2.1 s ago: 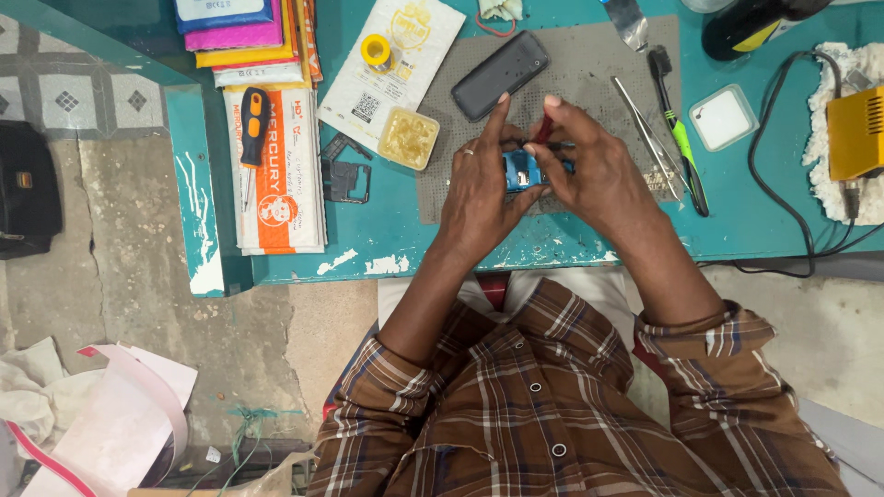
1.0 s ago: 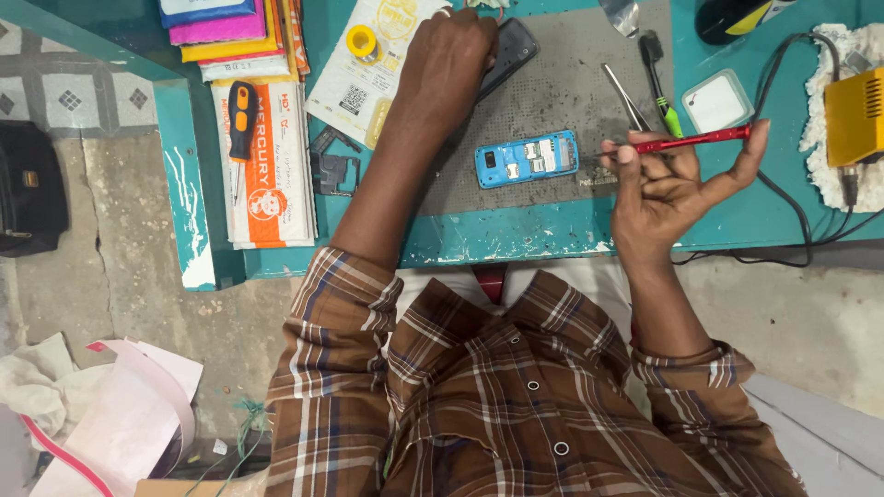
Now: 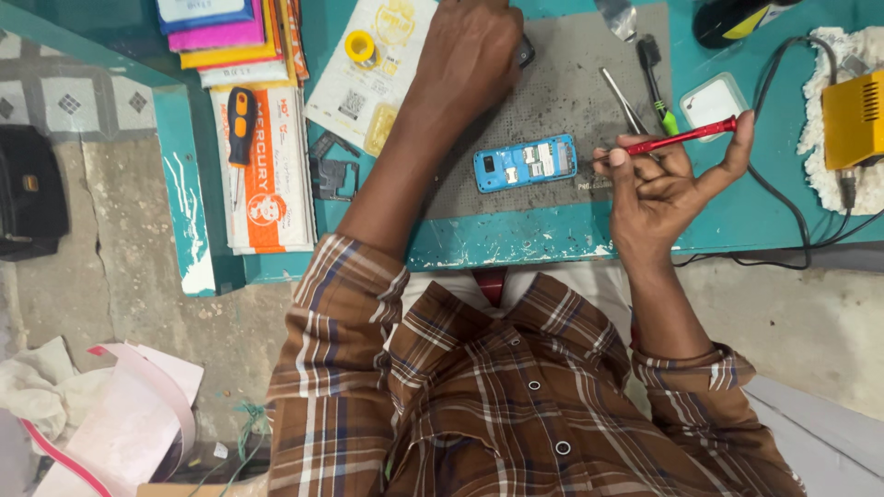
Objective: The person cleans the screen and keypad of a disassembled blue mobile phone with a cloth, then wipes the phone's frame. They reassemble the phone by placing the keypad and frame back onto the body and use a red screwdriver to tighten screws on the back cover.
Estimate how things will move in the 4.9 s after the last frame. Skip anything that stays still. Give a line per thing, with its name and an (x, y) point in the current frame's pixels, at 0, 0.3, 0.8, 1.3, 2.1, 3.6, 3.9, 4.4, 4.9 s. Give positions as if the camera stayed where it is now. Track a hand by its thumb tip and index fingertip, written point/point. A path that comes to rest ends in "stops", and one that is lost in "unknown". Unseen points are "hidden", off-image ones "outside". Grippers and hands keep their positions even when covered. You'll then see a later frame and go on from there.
red screwdriver: (666, 141) (666, 142) (657, 187) (650, 185) (639, 172) (606, 108) (608, 106) (602, 112) (612, 109)
left hand: (517, 41)/(513, 31) (522, 101)/(503, 96) (547, 218)/(514, 196) (545, 211)/(516, 191) (549, 207)/(517, 184) (548, 161)/(557, 87) (550, 162)/(556, 83) (560, 164)/(559, 80) (526, 189)/(496, 116)
right hand: (621, 135)/(761, 109) (623, 142)/(759, 119) (611, 192)/(751, 184) (599, 196)/(738, 177) (592, 196)/(714, 151) (579, 116)/(640, 54) (579, 113)/(648, 48) (577, 120)/(634, 62) (589, 111)/(638, 65)

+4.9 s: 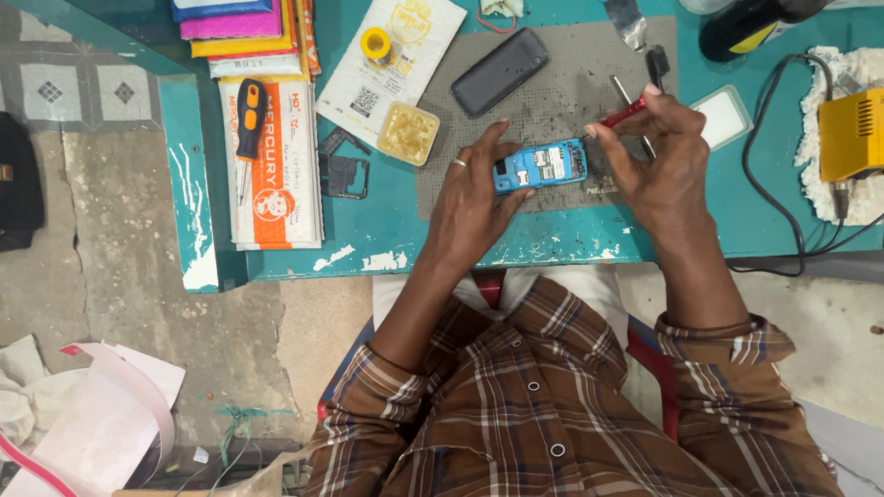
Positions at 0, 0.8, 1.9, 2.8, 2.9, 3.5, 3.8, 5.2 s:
red screwdriver: (617, 116) (610, 112) (612, 113) (689, 151) (689, 152) (678, 147) (678, 147) (623, 218)
left hand: (529, 193)/(503, 120) (532, 192)/(501, 120) (532, 195)/(501, 120) (493, 61)/(497, 59) (498, 45)/(499, 46) (498, 45)/(500, 39) (515, 28)/(507, 20) (533, 243)/(501, 216)
right hand: (594, 118)/(646, 74) (585, 118)/(636, 77) (593, 126)/(646, 81) (662, 131)/(803, 131) (657, 134)/(792, 127) (646, 130)/(773, 120) (645, 131)/(773, 119) (578, 227)/(682, 191)

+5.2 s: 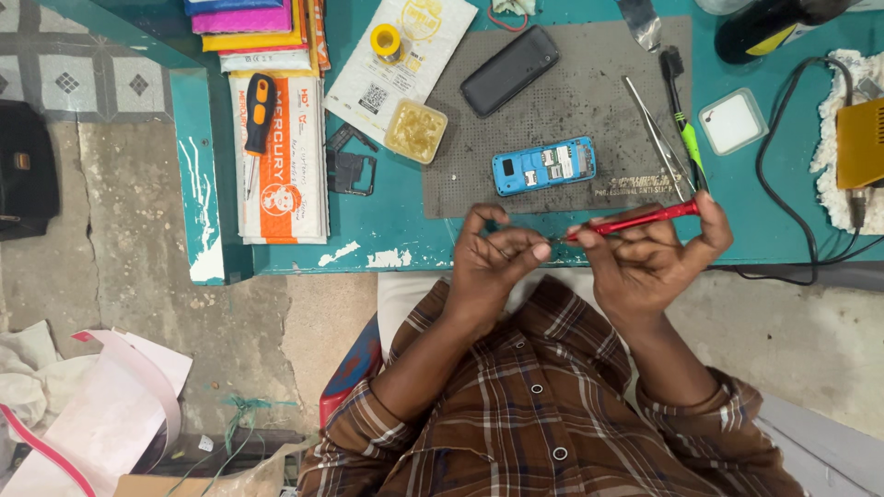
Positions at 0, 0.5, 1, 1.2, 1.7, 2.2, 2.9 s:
red screwdriver: (631, 221) (529, 172) (520, 181) (517, 180) (518, 172) (503, 171) hidden
left hand: (539, 244)/(508, 216) (503, 200)/(472, 157) (497, 210)/(477, 169) (497, 212)/(478, 171) (516, 201)/(468, 141) (515, 183)/(468, 115) (515, 186)/(465, 112)
right hand: (585, 229)/(692, 196) (524, 190)/(551, 153) (516, 198)/(533, 166) (516, 198)/(531, 170) (522, 192)/(532, 163) (506, 194)/(517, 166) (501, 193)/(515, 164)

